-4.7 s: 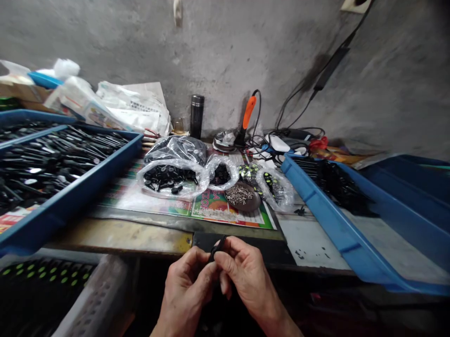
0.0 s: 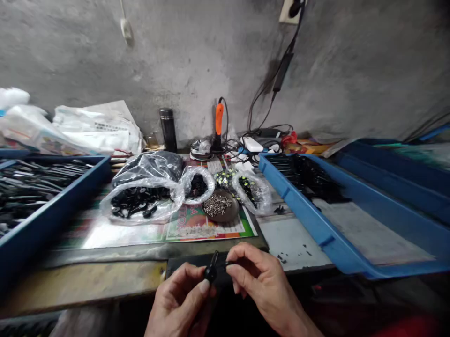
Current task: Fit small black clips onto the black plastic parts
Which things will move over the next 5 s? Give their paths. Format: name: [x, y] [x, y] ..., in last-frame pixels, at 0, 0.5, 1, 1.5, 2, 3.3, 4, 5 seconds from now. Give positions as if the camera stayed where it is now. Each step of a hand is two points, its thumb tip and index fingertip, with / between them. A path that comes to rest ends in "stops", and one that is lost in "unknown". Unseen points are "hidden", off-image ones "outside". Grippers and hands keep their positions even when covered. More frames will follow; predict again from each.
long black plastic part with clip: [211, 271] [202, 282] [199, 286] [199, 289] [200, 288] [188, 288] [188, 285] [181, 285]
left hand: [215, 280]/[208, 281] [202, 295]/[200, 292] [199, 298]/[199, 296] [199, 304]/[196, 309] [196, 301]/[198, 305] [190, 297]/[192, 296] [186, 296]/[186, 301] [177, 296]/[183, 295]
right hand: [228, 265]/[228, 271] [209, 289]/[207, 291] [199, 295]/[205, 295] [200, 298]/[209, 269] [200, 283]/[207, 275] [193, 300]/[193, 290] [186, 293]/[202, 283] [182, 303]/[189, 280]

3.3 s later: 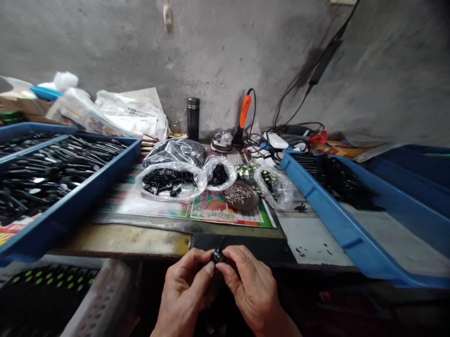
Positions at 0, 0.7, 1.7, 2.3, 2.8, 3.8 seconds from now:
long black plastic part with clip: [217, 256] [217, 253] [213, 251] [209, 251] [206, 247] [211, 241]
left hand: [220, 261]/[218, 264] [218, 259]/[214, 265] [210, 258]/[210, 261] [209, 258]/[209, 260] [207, 254]/[207, 257] [210, 252]/[209, 255]
right hand: [224, 263]/[221, 258] [217, 258]/[228, 254] [218, 262]/[220, 249] [212, 259]/[215, 252] [210, 256]/[210, 250] [212, 242]/[218, 218]

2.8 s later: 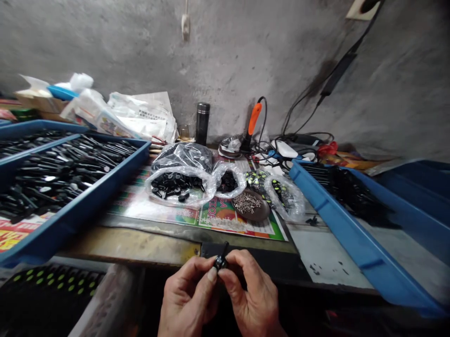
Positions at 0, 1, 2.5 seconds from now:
right hand: [227, 273]/[225, 264] [226, 255]/[232, 229] [222, 270]/[223, 272]

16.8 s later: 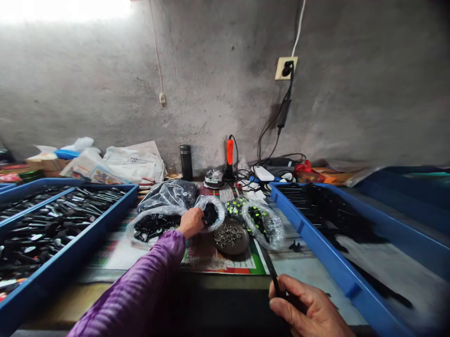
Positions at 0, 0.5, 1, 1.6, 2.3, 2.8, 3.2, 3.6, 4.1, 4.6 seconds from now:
long black plastic part: [274, 278] [267, 274] [258, 278] [235, 295] [223, 312] [224, 326] [221, 325] [222, 317] [218, 321] [214, 320]
small black clip: hidden [205, 221] [219, 249] [213, 275] [211, 279] [207, 281] [204, 282] [209, 312] [215, 313] [212, 310]
left hand: [205, 223]/[202, 219] [207, 223]/[204, 222] [225, 259]/[224, 263] [230, 290]/[226, 289] [222, 299]/[222, 297] [221, 303]/[220, 304] [212, 294]/[209, 294] [209, 317]/[209, 328] [217, 322]/outside [217, 321]/outside
right hand: [264, 293]/[274, 310] [262, 295]/[269, 307] [252, 294]/[261, 304] [235, 313]/[233, 313] [219, 324]/[217, 336] [217, 329]/outside [214, 326]/outside [216, 322]/[214, 311] [213, 333]/[212, 316] [213, 321]/[210, 320]

